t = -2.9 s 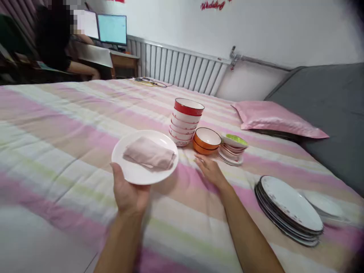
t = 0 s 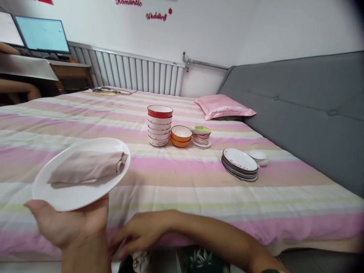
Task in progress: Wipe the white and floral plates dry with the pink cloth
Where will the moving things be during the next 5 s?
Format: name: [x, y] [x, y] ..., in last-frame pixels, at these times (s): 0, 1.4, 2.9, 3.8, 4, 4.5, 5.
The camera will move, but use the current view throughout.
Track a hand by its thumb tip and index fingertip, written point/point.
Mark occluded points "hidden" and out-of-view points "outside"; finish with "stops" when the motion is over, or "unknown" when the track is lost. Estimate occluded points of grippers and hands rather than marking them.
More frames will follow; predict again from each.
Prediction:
plain white plate: [82, 174] [193, 173] [194, 173] [191, 163] [191, 159] [194, 157] [195, 156]
pink cloth: [88, 168] [197, 172] [194, 169] [188, 153] [189, 150] [187, 150] [186, 150]
left hand: [28, 198]/[55, 167] [175, 157]/[170, 166] unknown

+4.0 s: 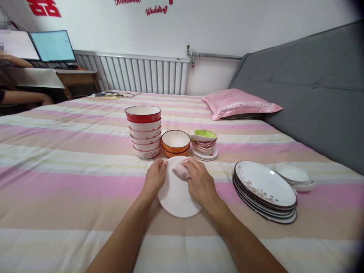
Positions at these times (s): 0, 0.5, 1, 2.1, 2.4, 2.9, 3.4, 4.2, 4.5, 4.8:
plain white plate: [181, 187] [186, 185] [186, 186] [193, 176] [189, 181] [194, 174] [194, 174] [216, 169] [199, 173] [193, 177]
pink cloth: [181, 170] [181, 167] [175, 171] [210, 154] [198, 167] [210, 159] [211, 160] [196, 158] [205, 152] [208, 147]
left hand: [168, 161]/[167, 169] [170, 160]/[170, 169] [170, 158]/[171, 168] [186, 172]/[186, 172] [188, 174]/[190, 174] [189, 174]/[187, 166] [186, 177]/[182, 183] [186, 178]/[184, 178] [185, 182]/[185, 183] [189, 186]/[187, 192]
right hand: [192, 177]/[183, 166] [189, 176]/[184, 160] [179, 178]/[171, 161] [209, 160]/[206, 141] [191, 168]/[190, 158] [215, 152]/[206, 151] [220, 153]/[207, 148] [179, 183]/[166, 178] [187, 171]/[178, 163] [199, 161]/[190, 155]

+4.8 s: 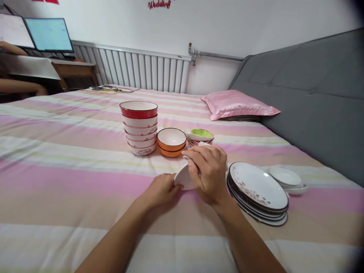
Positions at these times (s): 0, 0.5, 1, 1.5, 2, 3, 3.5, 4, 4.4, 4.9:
plain white plate: [185, 177] [189, 171] [178, 170] [181, 168] [180, 170] [183, 166] [180, 167] [178, 164] [180, 165] [181, 167]
pink cloth: [202, 147] [200, 157] [196, 159] [200, 161] [192, 162] [204, 162] [199, 160] [199, 158] [199, 157] [200, 162]
left hand: [181, 186]/[179, 191] [177, 169]/[179, 175] [168, 163]/[171, 160] [169, 169]/[173, 164] [170, 167]/[175, 162] [167, 171]/[169, 174] [172, 169]/[176, 161] [168, 162]/[171, 162] [169, 163]/[174, 162] [170, 165]/[177, 162]
right hand: [191, 160]/[183, 154] [208, 155]/[195, 145] [199, 154]/[202, 143] [206, 151]/[208, 147] [192, 161]/[187, 145] [201, 160]/[195, 150] [196, 160]/[200, 148] unknown

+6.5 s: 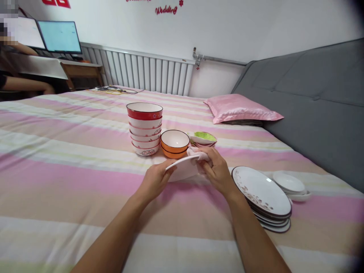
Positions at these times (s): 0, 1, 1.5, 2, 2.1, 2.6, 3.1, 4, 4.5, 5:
plain white plate: [185, 168] [181, 161] [177, 164] [180, 165] [181, 167] [182, 173] [182, 177] [185, 168] [184, 174] [184, 174]
pink cloth: [200, 159] [202, 167] [195, 169] [200, 160] [200, 159] [191, 158] [186, 159] [204, 159] [190, 159] [191, 158]
left hand: [174, 167]/[181, 165] [161, 157]/[156, 166] [160, 156]/[162, 152] [165, 158]/[167, 156] [166, 160]/[169, 157] [174, 166]/[179, 161] [176, 169]/[180, 170] [171, 163]/[174, 160] [176, 169]/[182, 163] [178, 174]/[181, 164]
right hand: [200, 159]/[195, 152] [202, 154]/[200, 152] [188, 176]/[195, 154] [201, 168]/[197, 147] [203, 168]/[197, 147] [198, 162]/[190, 149] [183, 166]/[177, 157] [203, 166]/[199, 152] [197, 162]/[188, 152] [198, 162]/[188, 154]

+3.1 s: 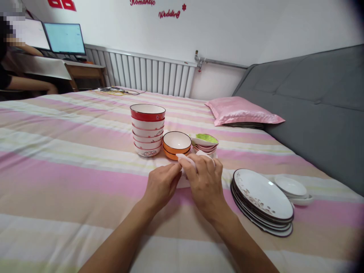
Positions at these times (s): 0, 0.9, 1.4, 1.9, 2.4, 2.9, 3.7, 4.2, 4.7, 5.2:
plain white plate: [185, 178] [187, 170] [187, 176] [187, 175] [194, 170] [191, 171] [186, 178] [191, 169] [191, 173] [186, 178]
pink cloth: [189, 160] [206, 161] [193, 160] [194, 159] [209, 155] [205, 156] [195, 158] [210, 162] [203, 155] [195, 158]
left hand: [179, 170]/[183, 172] [174, 164]/[177, 161] [179, 170]/[185, 164] [181, 175]/[184, 165] [178, 174]/[175, 184] [176, 168]/[172, 169] [182, 171]/[178, 176] [176, 168]/[172, 172] [180, 170]/[177, 170] [183, 173]/[180, 175]
right hand: [187, 168]/[181, 158] [206, 167]/[201, 154] [200, 163]/[191, 154] [201, 164]/[191, 156] [216, 166]/[208, 153] [212, 168]/[204, 153] [188, 167]/[183, 161] [208, 166]/[205, 156] [211, 166]/[203, 153] [190, 166]/[185, 159]

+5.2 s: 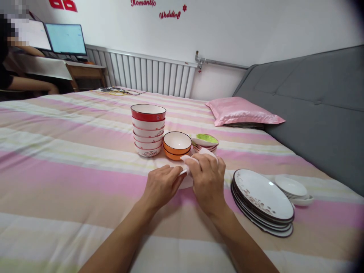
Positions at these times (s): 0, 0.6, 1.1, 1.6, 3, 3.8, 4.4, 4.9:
plain white plate: [187, 178] [193, 173] [189, 169] [188, 173] [187, 173] [189, 174] [196, 166] [190, 170]
pink cloth: [196, 158] [205, 156] [209, 160] [205, 160] [205, 163] [198, 159] [216, 156] [207, 158]
left hand: [183, 173]/[180, 175] [178, 180]/[177, 188] [172, 164]/[171, 169] [177, 170]/[178, 169] [177, 169]/[177, 169] [184, 176]/[180, 162] [176, 168]/[173, 178] [176, 167]/[179, 161]
right hand: [191, 166]/[186, 159] [213, 163]/[203, 155] [208, 167]/[205, 154] [206, 170]/[199, 155] [203, 169]/[200, 158] [208, 166]/[197, 156] [218, 165]/[213, 150] [208, 168]/[204, 153]

